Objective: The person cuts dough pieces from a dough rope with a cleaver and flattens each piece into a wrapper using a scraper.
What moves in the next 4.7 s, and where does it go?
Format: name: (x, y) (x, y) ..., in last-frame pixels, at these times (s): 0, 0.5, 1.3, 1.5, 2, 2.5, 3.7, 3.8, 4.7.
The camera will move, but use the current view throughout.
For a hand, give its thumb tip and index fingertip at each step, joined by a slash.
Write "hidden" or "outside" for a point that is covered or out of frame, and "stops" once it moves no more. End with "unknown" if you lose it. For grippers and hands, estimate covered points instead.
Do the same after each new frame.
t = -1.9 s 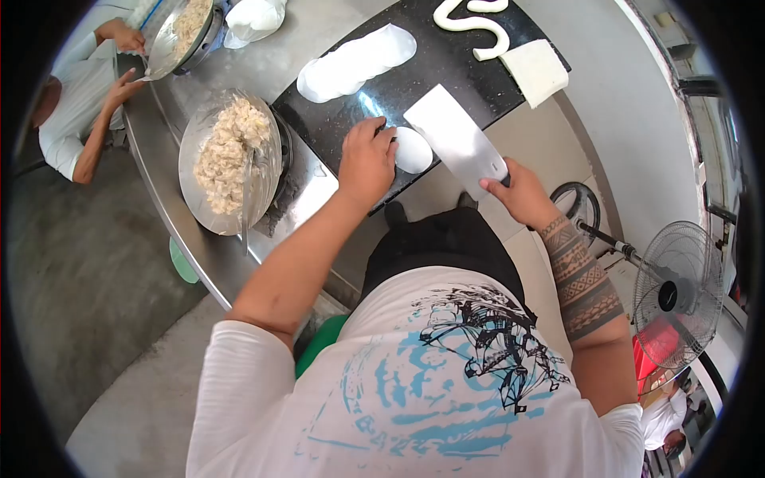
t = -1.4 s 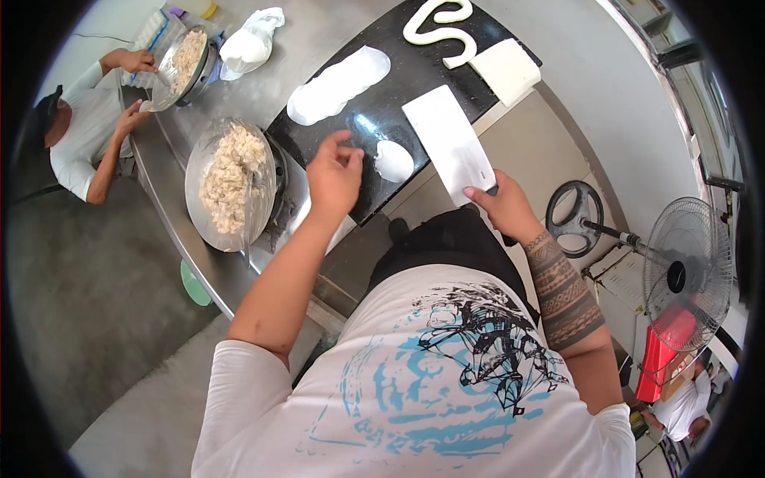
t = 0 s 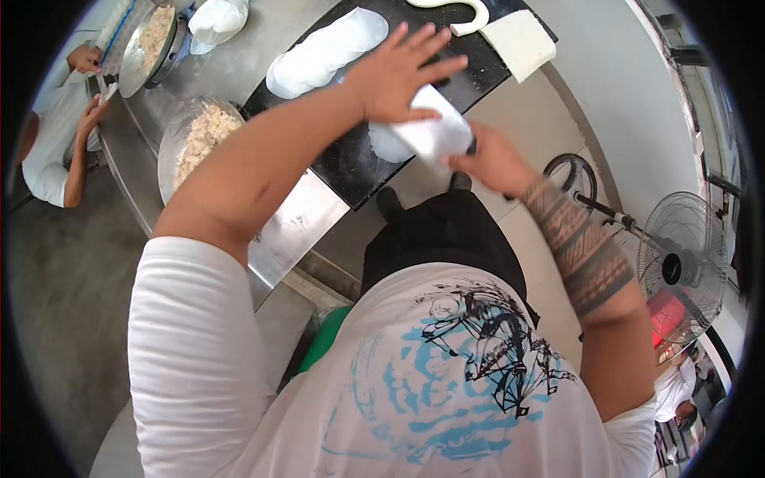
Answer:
steel cleaver: (436, 129) (439, 125) (468, 177) (467, 105) (433, 159) (508, 121) (523, 69) (524, 67) (311, 275)
bunch of overlapping white wrappers: (325, 51) (325, 51) (325, 51) (325, 51) (325, 51) (325, 51) (331, 49) (333, 48) (340, 444)
round white dough wrapper: (388, 142) (388, 142) (388, 147) (384, 130) (425, 23) hidden hidden hidden hidden
left hand: (439, 114)/(466, 62) (445, 106)/(474, 58) (400, 125)/(387, 116) (372, 118)/(373, 103) (387, 5)/outside (276, 85)/(254, 68) (283, 62)/(267, 62) (289, 53)/(276, 51) outside
right hand: (446, 164)/(457, 142) (448, 160)/(458, 136) (502, 214)/(511, 195) (479, 145)/(491, 134) (454, 204)/(467, 190) (528, 167)/(530, 152) (546, 114)/(543, 105) (546, 111)/(543, 103) (364, 272)/(364, 254)

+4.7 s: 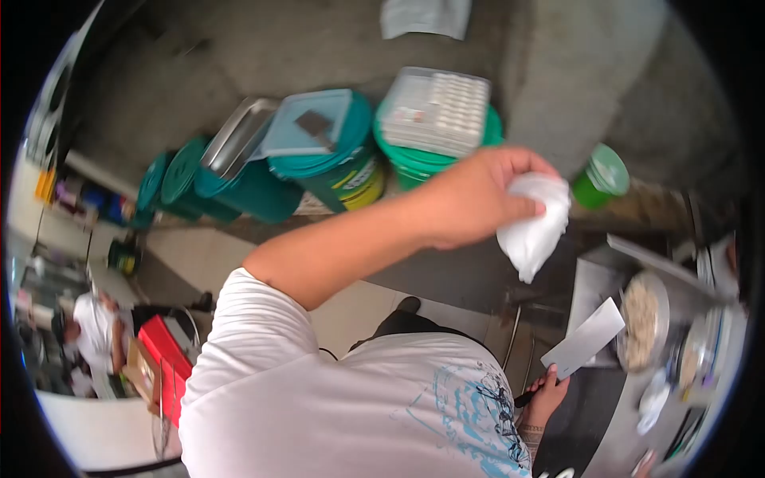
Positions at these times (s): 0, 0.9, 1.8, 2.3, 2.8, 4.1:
steel cleaver: (582, 341) (473, 253) (563, 412) outside (540, 472) outside
bunch of overlapping white wrappers: (534, 223) (237, 143) hidden hidden hidden hidden
left hand: (541, 213)/(555, 186) (302, 289)/(299, 284) (505, 345)/(503, 343) (544, 466)/(552, 468) (557, 445)/(564, 448) (560, 402)/(564, 402)
right hand: (556, 363)/(554, 365) (460, 287)/(467, 287) (534, 427)/(536, 425) outside (514, 472)/(514, 477) outside

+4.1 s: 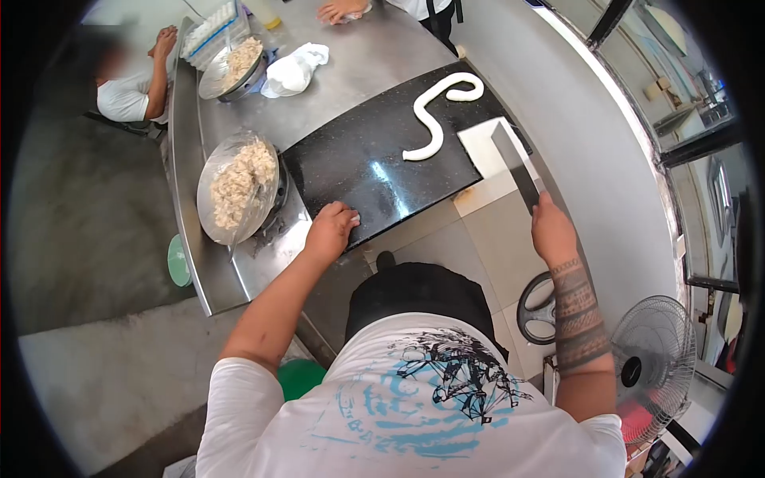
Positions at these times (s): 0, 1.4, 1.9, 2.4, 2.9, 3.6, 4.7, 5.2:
steel cleaver: (518, 170) (388, 253) (385, 203) (396, 198) (402, 198) (417, 203) (367, 241) (389, 250)
round white dough wrapper: (353, 220) hidden (347, 204) (347, 204) (347, 204) (347, 204) (334, 210) (321, 146)
left hand: (356, 222)/(353, 216) (392, 240)/(410, 199) (392, 189)/(405, 145) (397, 193)/(418, 153) (408, 191)/(432, 154) (393, 150)/(398, 141) (336, 204)/(335, 188) (303, 143)/(306, 125)
right hand: (536, 207)/(542, 199) (401, 273)/(406, 254) (395, 231)/(409, 217) (404, 222)/(419, 208) (409, 225)/(426, 210) (423, 241)/(440, 237) (369, 274)/(390, 268) (393, 287)/(412, 283)

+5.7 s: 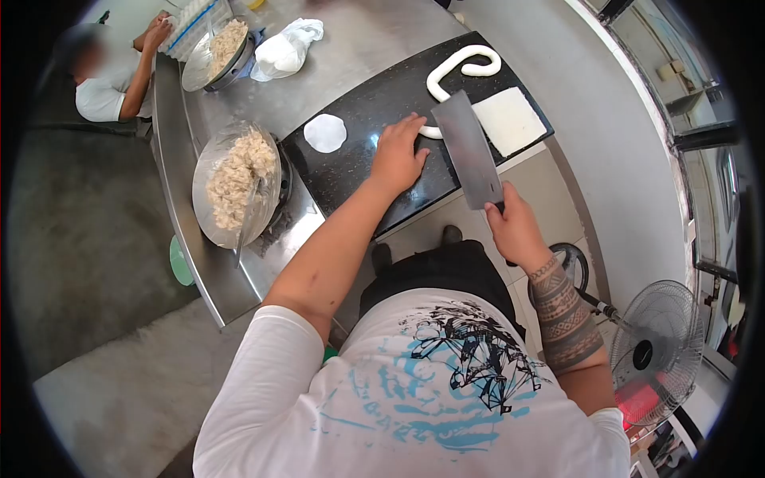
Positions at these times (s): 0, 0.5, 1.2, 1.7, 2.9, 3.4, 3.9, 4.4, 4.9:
steel cleaver: (469, 153) (451, 146) (491, 224) (500, 263) (395, 231) (397, 235) (397, 234) (426, 200) (384, 213)
round white dough wrapper: hidden (435, 141) (353, 226) hidden hidden hidden (337, 209) (337, 209) (338, 219)
left hand: (427, 151)/(423, 125) (429, 148)/(425, 137) (368, 225)/(366, 212) (423, 248)/(443, 199) (399, 220)/(424, 182) (403, 226)/(430, 187) (406, 220)/(434, 183) (421, 147)/(412, 138) (364, 187)/(368, 176)
right hand: (489, 205)/(497, 193) (491, 191)/(492, 181) (482, 257)/(485, 261) (484, 299)/(490, 295) (399, 256)/(416, 232) (397, 262)/(416, 241) (397, 258)/(418, 237) (430, 237)/(448, 229) (383, 246)/(405, 230)

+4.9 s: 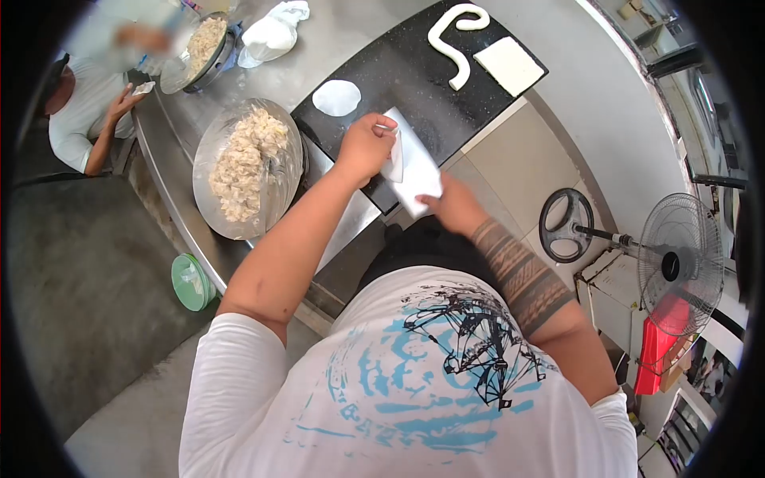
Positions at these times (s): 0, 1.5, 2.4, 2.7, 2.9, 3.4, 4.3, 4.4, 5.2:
steel cleaver: (414, 166) (506, 19) (499, 204) (537, 116) (543, 57) (474, 139) (437, 170) (451, 189) (457, 132)
round white dough wrapper: (393, 155) (338, 95) stops
round white dough wrapper: hidden (425, 83) hidden hidden hidden (416, 149) stops
left hand: (393, 139)/(394, 129) (425, 87)/(421, 76) (457, 173)/(458, 126) unknown
right hand: (421, 198)/(436, 181) (535, 58)/(543, 63) (498, 240)/(502, 236) (544, 151)/(544, 151) (548, 86)/(539, 90) (493, 179)/(493, 165) (447, 195)/(458, 176) (455, 207)/(466, 190) (463, 163)/(473, 143)

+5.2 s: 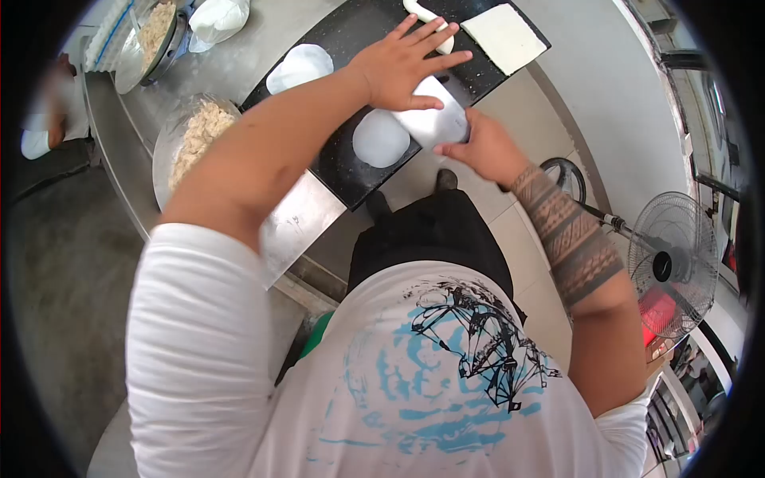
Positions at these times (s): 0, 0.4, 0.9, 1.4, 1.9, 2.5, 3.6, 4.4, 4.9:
steel cleaver: (434, 117) (447, 130) (458, 154) (401, 167) (500, 58) (451, 23) (517, 210) (427, 175) (417, 184)
long white dough rope: (426, 14) (426, 14) (426, 14) (426, 14) (426, 14) outside (424, 5) stops
round white dough wrapper: (381, 139) (381, 139) (373, 137) (353, 73) (295, 77) stops
left hand: (436, 106)/(468, 61) (452, 107)/(479, 68) (375, 123)/(371, 111) (329, 61)/(334, 36) (432, 66)/(409, 38) (438, 50)/(428, 40) (444, 172)/(448, 115) (430, 168)/(447, 118) (421, 173)/(446, 125)
right hand: (441, 154)/(454, 128) (454, 157)/(468, 134) (486, 194)/(501, 178) (422, 209)/(439, 194) (512, 116)/(519, 110) (509, 65)/(505, 54) (511, 247)/(512, 245) (442, 204)/(444, 175) (423, 205)/(439, 175)

